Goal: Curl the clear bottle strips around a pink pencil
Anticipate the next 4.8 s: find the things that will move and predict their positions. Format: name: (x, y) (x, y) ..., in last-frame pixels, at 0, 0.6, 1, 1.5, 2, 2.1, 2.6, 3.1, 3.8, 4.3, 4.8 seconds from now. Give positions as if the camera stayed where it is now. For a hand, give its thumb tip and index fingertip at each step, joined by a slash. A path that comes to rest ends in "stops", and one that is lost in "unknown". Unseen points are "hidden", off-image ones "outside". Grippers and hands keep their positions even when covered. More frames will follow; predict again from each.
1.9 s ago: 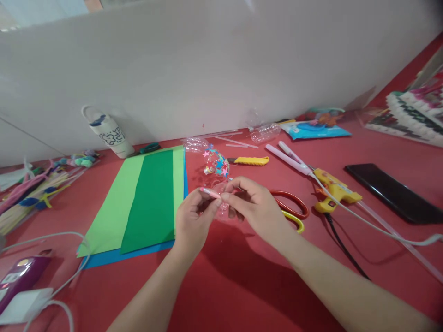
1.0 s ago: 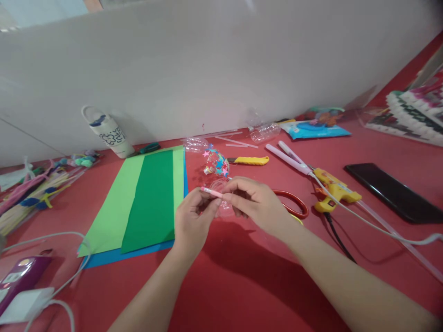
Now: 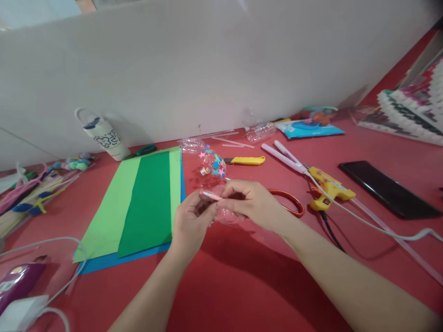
pink pencil: (222, 200) (221, 199) (221, 199) (223, 192) (232, 183) (233, 183) (267, 181) (262, 180) (276, 158) (251, 190) (265, 213)
clear bottle top cut into strips: (226, 212) (220, 209) (220, 208) (215, 195) (210, 182) (209, 182) (208, 179) (206, 179) (198, 188) (200, 191) (199, 194)
left hand: (219, 203)/(217, 203) (219, 204)/(211, 193) (218, 204)/(211, 193) (216, 201)/(211, 195) (210, 197)/(200, 194) (208, 196)/(199, 193) (208, 197)/(199, 192) (208, 197)/(197, 192) (209, 194)/(197, 185) (207, 201)/(195, 192) (207, 204)/(195, 197)
right hand: (218, 201)/(226, 207) (216, 197)/(224, 208) (216, 197)/(225, 207) (223, 192)/(228, 197) (228, 187)/(228, 185) (228, 186)/(228, 185) (243, 177)/(239, 171) (241, 179)/(234, 178) (255, 164)/(249, 159) (244, 186)/(234, 184) (244, 194)/(235, 193)

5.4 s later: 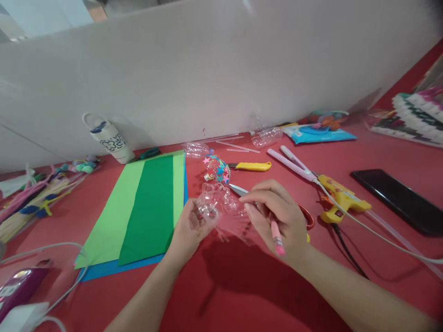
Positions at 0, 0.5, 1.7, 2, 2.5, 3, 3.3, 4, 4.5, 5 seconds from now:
pink pencil: (274, 226) (276, 213) (263, 192) (257, 198) (253, 205) (251, 215) (251, 217) (226, 207) (220, 217) (215, 217)
clear bottle top cut into strips: (210, 203) (215, 203) (220, 201) (220, 210) (223, 224) (219, 228) (220, 229) (217, 220) (218, 224) (210, 217)
left hand: (219, 218)/(206, 210) (219, 220)/(207, 211) (217, 217)/(204, 214) (218, 223)/(208, 230) (222, 221)/(222, 218) (222, 221)/(222, 222) (223, 222)/(223, 225) (218, 216)/(211, 218) (219, 217)/(218, 220) (219, 217)/(220, 224)
right hand: (251, 204)/(242, 203) (252, 197)/(245, 199) (241, 196)/(240, 201) (235, 204)/(237, 209) (231, 212)/(231, 217) (228, 215)/(230, 223) (228, 217)/(229, 224) (233, 214)/(223, 209) (228, 219)/(223, 221) (229, 222)/(223, 226)

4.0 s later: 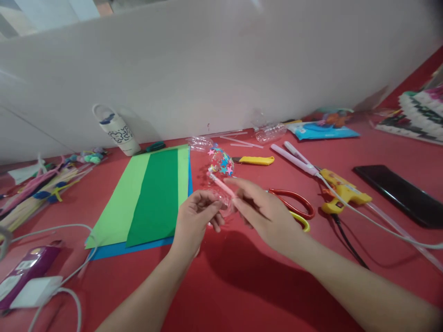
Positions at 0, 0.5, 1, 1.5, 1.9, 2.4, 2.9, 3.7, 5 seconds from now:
pink pencil: (230, 193) (224, 203) (219, 203) (219, 203) (220, 203) (222, 201) (221, 202) stops
left hand: (222, 202)/(215, 204) (223, 203)/(221, 206) (224, 203)/(224, 210) (223, 204)/(223, 210) (223, 205)/(223, 211) (225, 206)/(227, 208) (224, 206)/(226, 212) stops
right hand: (237, 199)/(227, 194) (232, 205)/(227, 205) (233, 208)/(227, 211) (232, 206)/(225, 206) (231, 207)/(225, 210) (233, 203)/(225, 207) (233, 205)/(224, 212) (233, 205)/(225, 204) (232, 205)/(227, 207)

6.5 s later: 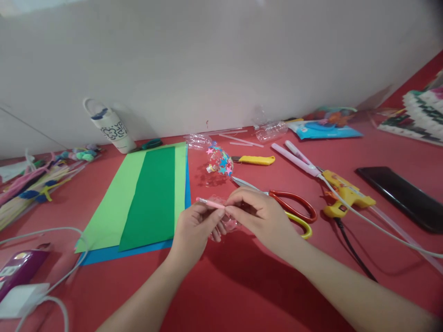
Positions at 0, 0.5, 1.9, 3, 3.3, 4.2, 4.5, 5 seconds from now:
pink pencil: (223, 207) (228, 204) (226, 209) (224, 213) (225, 215) stops
clear bottle top cut into strips: (226, 217) (228, 220) (226, 225) (226, 231) stops
left hand: (225, 209)/(225, 219) (223, 212)/(227, 215) (221, 210)/(222, 217) (224, 219)/(224, 225) (224, 222)/(226, 226) (226, 220)/(222, 227) stops
right hand: (229, 207)/(230, 215) (228, 204)/(232, 211) (227, 209)/(231, 215) (227, 214)/(233, 223) (228, 216)/(233, 224) stops

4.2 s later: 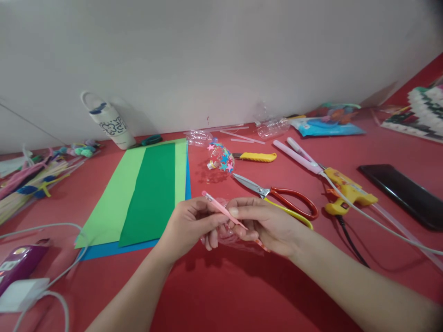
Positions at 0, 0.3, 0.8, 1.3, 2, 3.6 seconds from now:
clear bottle top cut into strips: (226, 230) (226, 231) (226, 231) (227, 225) (228, 222) (230, 221)
left hand: (227, 217)/(223, 223) (227, 219)/(225, 224) (226, 219)/(224, 224) (224, 215)/(223, 222) (227, 210)/(225, 212) (226, 209)/(226, 203)
right hand: (228, 212)/(236, 222) (228, 213)/(238, 223) (228, 215)/(236, 222) (229, 212)/(238, 220) (228, 203)/(232, 210) (225, 202)/(226, 213)

